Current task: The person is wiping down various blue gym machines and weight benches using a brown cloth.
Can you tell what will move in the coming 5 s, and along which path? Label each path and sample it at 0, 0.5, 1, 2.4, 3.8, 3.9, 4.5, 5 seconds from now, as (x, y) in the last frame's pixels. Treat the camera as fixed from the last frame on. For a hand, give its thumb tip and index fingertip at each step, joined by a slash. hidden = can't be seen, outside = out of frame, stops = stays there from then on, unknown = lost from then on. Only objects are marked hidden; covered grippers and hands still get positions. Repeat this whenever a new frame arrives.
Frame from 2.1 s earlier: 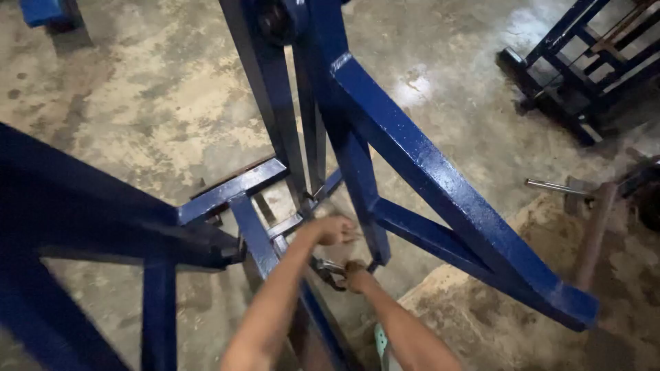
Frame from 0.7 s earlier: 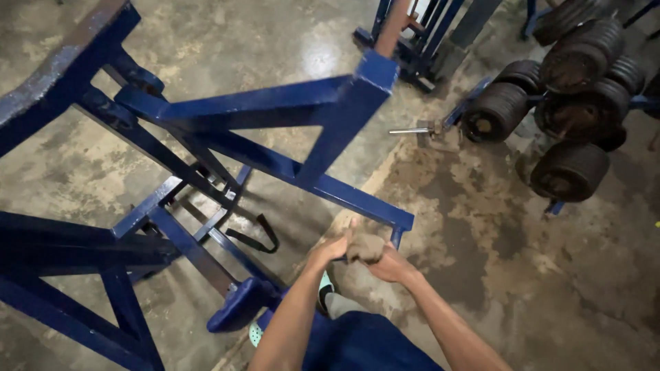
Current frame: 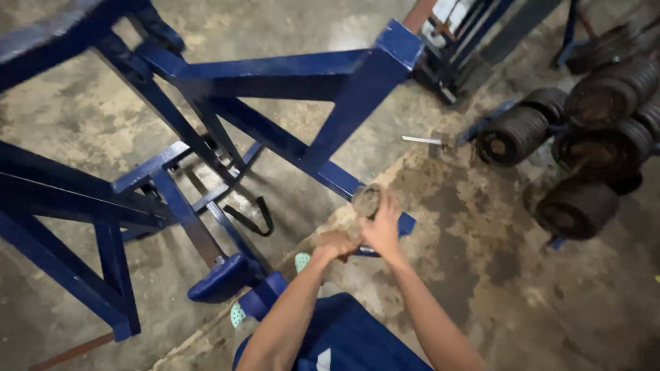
brown cloth: (367, 200) (337, 182) (355, 180) (386, 216) (362, 212) (388, 227) (358, 247) (358, 249)
blue triangular lever arm with handle: (294, 118) (294, 110) (291, 106) (289, 108) (290, 102) (291, 101) (291, 103) (287, 113)
left hand: (366, 233)/(347, 257) (362, 245)/(349, 247) (361, 240)/(350, 233) (368, 240)/(346, 241) (367, 242)/(348, 241) (368, 239)/(348, 242) (349, 247)/(346, 237) (347, 215)/(339, 231)
right hand: (365, 210)/(381, 182) (336, 191)/(344, 164) (347, 182)/(362, 166) (383, 233)/(387, 214) (369, 222)/(357, 213) (390, 240)/(380, 225) (358, 259)/(367, 234) (351, 271)/(362, 260)

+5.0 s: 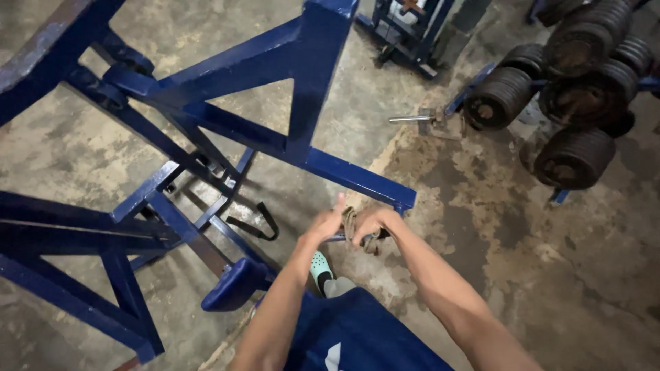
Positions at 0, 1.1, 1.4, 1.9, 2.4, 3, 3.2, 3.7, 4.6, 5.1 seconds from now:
brown cloth: (359, 229) (357, 213) (361, 209) (414, 227) (430, 168) (339, 160) (336, 155) (334, 111) (352, 81) (314, 152)
blue triangular lever arm with handle: (266, 108) (266, 105) (264, 95) (264, 90) (258, 89) (265, 99) (267, 102) (262, 104) (268, 113) (271, 114)
left hand: (342, 198)/(339, 216) (332, 221)/(333, 236) (353, 224)/(352, 239) (373, 222)/(345, 243) (373, 225)/(344, 243) (366, 229)/(343, 237) (367, 228)/(341, 227) (365, 226)/(343, 241) (365, 230)/(336, 240) (351, 230)/(340, 237)
right hand: (356, 250)/(365, 239) (342, 222)/(367, 225) (352, 222)/(371, 224) (407, 213)/(402, 217) (411, 173)/(440, 161) (334, 172)/(356, 153) (344, 153)/(354, 157) (334, 96)/(345, 85) (339, 77)/(361, 67) (311, 160)/(317, 147)

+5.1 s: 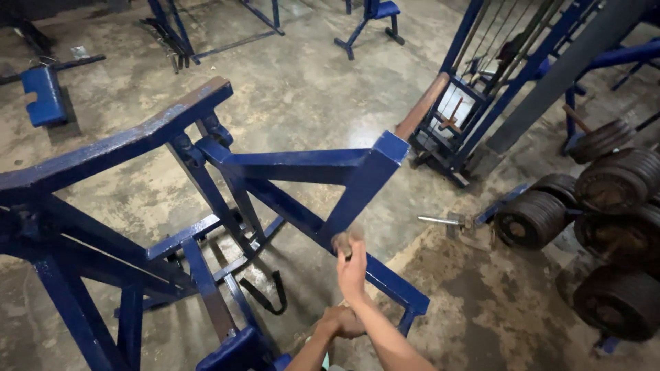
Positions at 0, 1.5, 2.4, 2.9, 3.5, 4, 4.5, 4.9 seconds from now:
brown cloth: (346, 241) (363, 248) (349, 248) (343, 259) (348, 287) (324, 274) (301, 263) (298, 272)
blue triangular lever arm with handle: (315, 198) (325, 191) (326, 213) (313, 219) (293, 222) (276, 221) (256, 224) (246, 224)
left hand: (366, 328)/(353, 333) (381, 332)/(354, 328) (358, 330)/(332, 318) (328, 286)/(325, 293) (311, 228)/(327, 233) (296, 234)/(306, 238) (275, 243)/(285, 251) (264, 245)/(268, 252)
right hand: (343, 248)/(350, 238) (378, 240)/(370, 234) (389, 217)/(368, 220) (385, 232)/(373, 228) (360, 265)/(350, 263) (315, 273)/(315, 275) (295, 258)/(294, 258) (297, 267)/(295, 266)

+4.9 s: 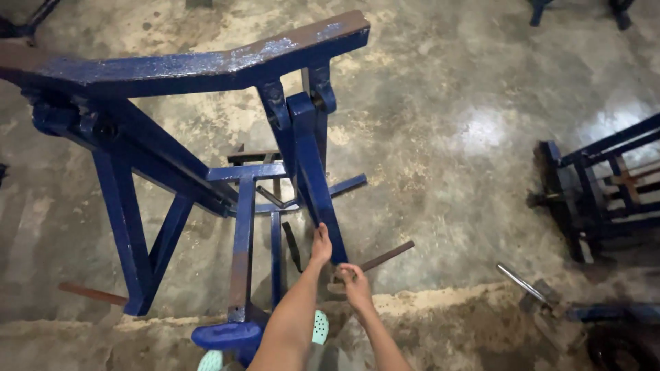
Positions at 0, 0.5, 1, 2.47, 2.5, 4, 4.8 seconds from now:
brown cloth: (341, 274) (337, 235) (300, 260) (544, 252) (549, 248) (503, 19) outside
left hand: (322, 222)/(323, 227) (326, 228)/(327, 225) (285, 262)/(279, 263) (516, 247)/(474, 208) (522, 245)/(483, 203) (463, 21)/(455, 24) outside
right hand: (343, 269)/(342, 266) (332, 236)/(334, 222) (316, 256)/(318, 247) (591, 212)/(569, 220) (594, 208)/(575, 217) outside outside

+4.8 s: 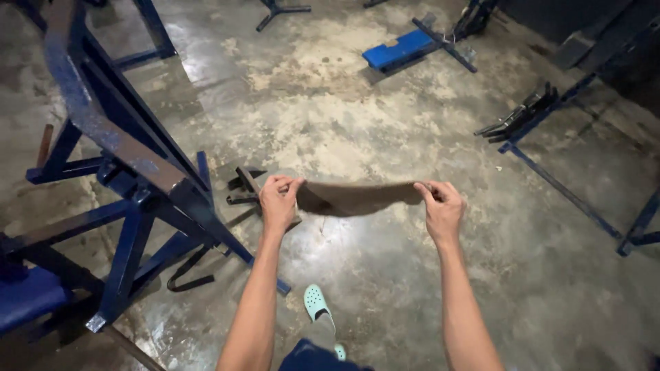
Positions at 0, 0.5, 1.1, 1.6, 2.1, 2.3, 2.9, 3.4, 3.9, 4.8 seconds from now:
brown cloth: (357, 198) (350, 147) (329, 120) (319, 116) (311, 129) (306, 140) (295, 147) (274, 141) (268, 158) (219, 140)
left hand: (299, 182)/(296, 180) (296, 137)/(294, 136) (285, 136)/(275, 126) (274, 141)/(268, 136) (273, 126)/(270, 129) (288, 113)/(286, 115) (292, 125)/(287, 117) (239, 147)/(234, 154) (282, 179)/(259, 166) (221, 141)/(202, 144)
right hand: (417, 187)/(423, 183) (402, 131)/(404, 128) (366, 91)/(367, 87) (349, 78)/(350, 76) (319, 87)/(326, 90) (296, 114)/(293, 118) (307, 144)/(295, 131) (281, 113)/(274, 104) (281, 149)/(260, 133) (213, 124)/(208, 120)

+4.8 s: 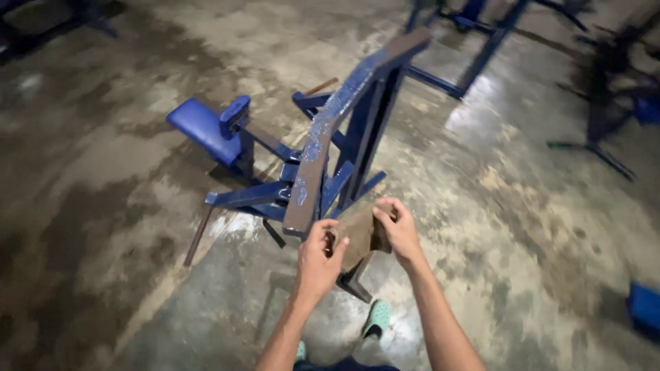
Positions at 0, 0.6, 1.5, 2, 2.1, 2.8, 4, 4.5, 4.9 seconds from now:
brown cloth: (358, 232) (305, 204) (307, 188) (322, 180) (319, 175) (366, 73) (370, 70) (406, 47) (400, 53)
left hand: (351, 242)/(339, 225) (292, 231)/(272, 222) (324, 187)/(296, 177) (326, 157)/(294, 160) (327, 149)/(297, 150) (384, 67)/(354, 58) (404, 56)/(369, 44) (443, 34)/(410, 24) (438, 36)/(403, 25)
right hand: (376, 212)/(378, 204) (299, 233)/(289, 195) (311, 201)/(291, 182) (315, 176)/(295, 163) (315, 162)/(296, 150) (373, 68)/(368, 55) (376, 80)/(371, 49) (414, 52)/(411, 29) (405, 52)/(403, 32)

